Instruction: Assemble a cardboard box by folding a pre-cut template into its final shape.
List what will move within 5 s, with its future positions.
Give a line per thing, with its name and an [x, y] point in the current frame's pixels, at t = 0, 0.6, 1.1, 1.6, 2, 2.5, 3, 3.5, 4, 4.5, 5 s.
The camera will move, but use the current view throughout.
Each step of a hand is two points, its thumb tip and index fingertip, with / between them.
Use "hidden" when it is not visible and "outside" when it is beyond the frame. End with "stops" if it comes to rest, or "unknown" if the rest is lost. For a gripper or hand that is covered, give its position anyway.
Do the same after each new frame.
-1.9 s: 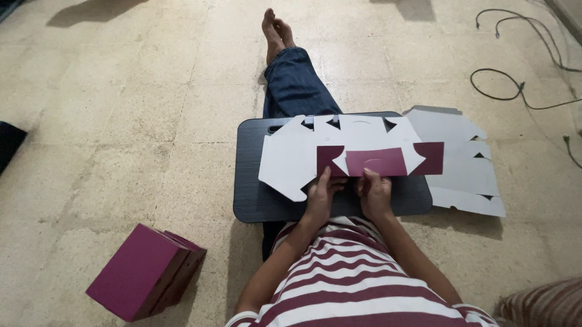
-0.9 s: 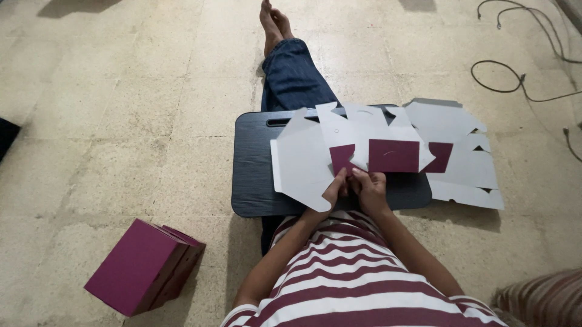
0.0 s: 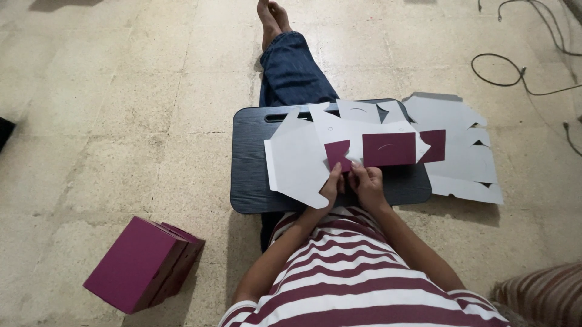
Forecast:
purple and white cardboard box template: [357, 139] [355, 139] [370, 142] [379, 135] [373, 136] [366, 133] [366, 135] [372, 133] [371, 131] [376, 129] [375, 130]
left hand: [336, 161]/[340, 171] [340, 162]/[342, 185] [364, 177]/[357, 166] [347, 181]/[347, 172] [337, 179]/[338, 173] [327, 162]/[334, 168] [327, 167]/[333, 178] [337, 171]/[339, 189] [330, 171]/[332, 182] [331, 166]/[338, 177] [325, 164]/[337, 175]
right hand: [354, 160]/[352, 185] [345, 164]/[350, 190] [365, 163]/[361, 183] [360, 169]/[360, 164] [364, 160]/[360, 172] [358, 159]/[353, 169] [330, 169]/[338, 195] [342, 169]/[342, 184] [338, 166]/[339, 185] [343, 161]/[341, 185] [343, 160]/[342, 186]

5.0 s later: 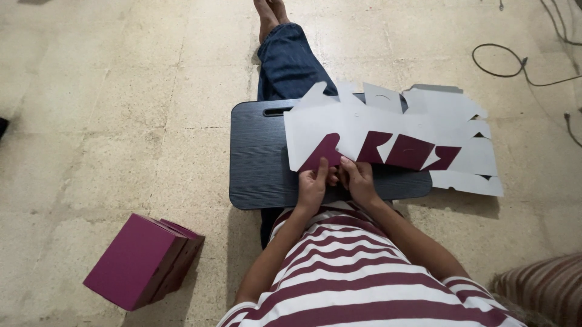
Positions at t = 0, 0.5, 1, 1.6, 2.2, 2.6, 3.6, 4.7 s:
purple and white cardboard box template: [375, 124] [374, 123] [372, 122] [374, 121] [378, 121] [376, 117] [338, 117] [331, 138]
left hand: [324, 159]/[336, 170] [318, 157]/[336, 170] [313, 157]/[336, 172] [308, 156]/[334, 166] [304, 153]/[332, 170] [308, 153]/[332, 171] [348, 177]/[345, 178] [298, 152]/[312, 144]
right hand: [342, 155]/[341, 181] [343, 156]/[340, 179] [344, 156]/[340, 175] [346, 155]/[341, 176] [351, 153]/[347, 171] [350, 153]/[345, 170] [355, 145]/[346, 150] [398, 135]/[408, 112]

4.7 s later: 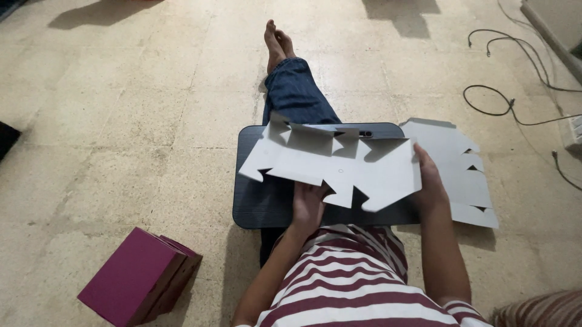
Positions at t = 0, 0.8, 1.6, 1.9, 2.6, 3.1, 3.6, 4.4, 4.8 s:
purple and white cardboard box template: [333, 165] [354, 171] [351, 176] [349, 176] [350, 178] [351, 181] [352, 177] [350, 166] [351, 169]
left hand: [301, 177]/[314, 170] [324, 215]/[333, 206] [286, 198]/[288, 190] [289, 185]/[287, 178] [288, 183]/[284, 180] [290, 183]/[286, 181] [295, 186]/[291, 182] [299, 185]/[307, 205] [296, 184]/[304, 207]
right hand: [397, 166]/[406, 145] [425, 134]/[426, 131] [450, 154]/[449, 149] [354, 235]/[347, 227] [299, 233]/[298, 226] [308, 195]/[298, 200] [314, 182]/[312, 205] [313, 181]/[310, 202] [305, 184]/[303, 204]

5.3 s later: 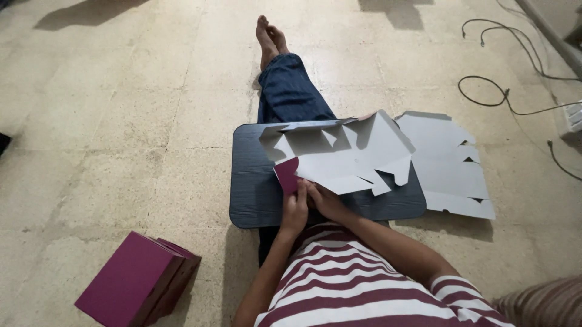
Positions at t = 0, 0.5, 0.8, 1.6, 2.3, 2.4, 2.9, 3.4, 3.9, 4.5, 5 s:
purple and white cardboard box template: [340, 159] [330, 153] [338, 155] [355, 157] [346, 148] [342, 146] [344, 155] [357, 157] [352, 159] [351, 159] [339, 162]
left hand: [304, 177]/[307, 177] [292, 172]/[301, 178] [293, 168]/[296, 179] [300, 170]/[307, 178] [319, 179]/[325, 184] [317, 181]/[321, 179] [308, 175]/[314, 189] [307, 173]/[315, 193] [308, 172]/[318, 194] [312, 172]/[322, 196] [303, 173]/[315, 191]
right hand: [305, 179]/[303, 199] [315, 178]/[308, 192] [314, 177]/[309, 188] [318, 174]/[318, 182] [321, 170]/[319, 185] [321, 172]/[320, 185] [325, 169]/[318, 188] [325, 172]/[323, 190] [321, 176]/[320, 193] [328, 173]/[322, 187] [327, 171]/[323, 188]

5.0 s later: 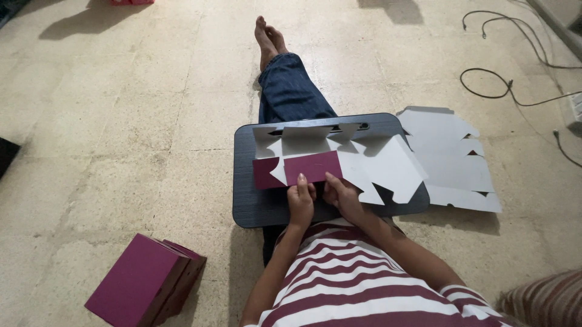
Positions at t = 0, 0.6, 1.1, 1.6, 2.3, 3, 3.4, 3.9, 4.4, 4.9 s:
purple and white cardboard box template: [338, 163] [337, 163] [330, 162] [331, 160] [322, 162] [324, 161] [323, 158] [321, 159] [318, 158] [314, 160]
left hand: [303, 175]/[315, 193] [313, 176]/[326, 193] [307, 176]/[318, 193] [309, 177]/[322, 190] [312, 181]/[318, 188] [316, 185]/[323, 185] [329, 189]/[332, 186] [328, 186]/[333, 191] [326, 183]/[329, 193] [325, 180]/[332, 193]
right hand: [327, 173]/[324, 190] [326, 172]/[320, 186] [324, 169]/[318, 186] [327, 171]/[319, 188] [328, 192]/[330, 195] [339, 173]/[341, 196] [338, 174]/[342, 199] [331, 174]/[335, 196] [343, 173]/[338, 194] [329, 177]/[334, 195]

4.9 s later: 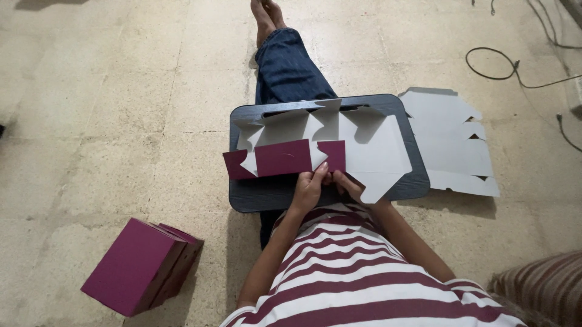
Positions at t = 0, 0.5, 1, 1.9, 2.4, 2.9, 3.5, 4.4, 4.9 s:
left hand: [326, 165]/[332, 179] [329, 166]/[334, 181] [333, 169]/[333, 182] [337, 171]/[339, 183] [334, 168]/[337, 182] [332, 168]/[335, 181] [328, 168]/[333, 180] stops
right hand: [330, 162]/[334, 180] [338, 179]/[342, 182] [351, 164]/[358, 172] [360, 161]/[355, 176] [362, 161]/[354, 176] [370, 161]/[362, 176] [369, 159]/[368, 178] [377, 157]/[372, 173] [383, 156]/[374, 173]

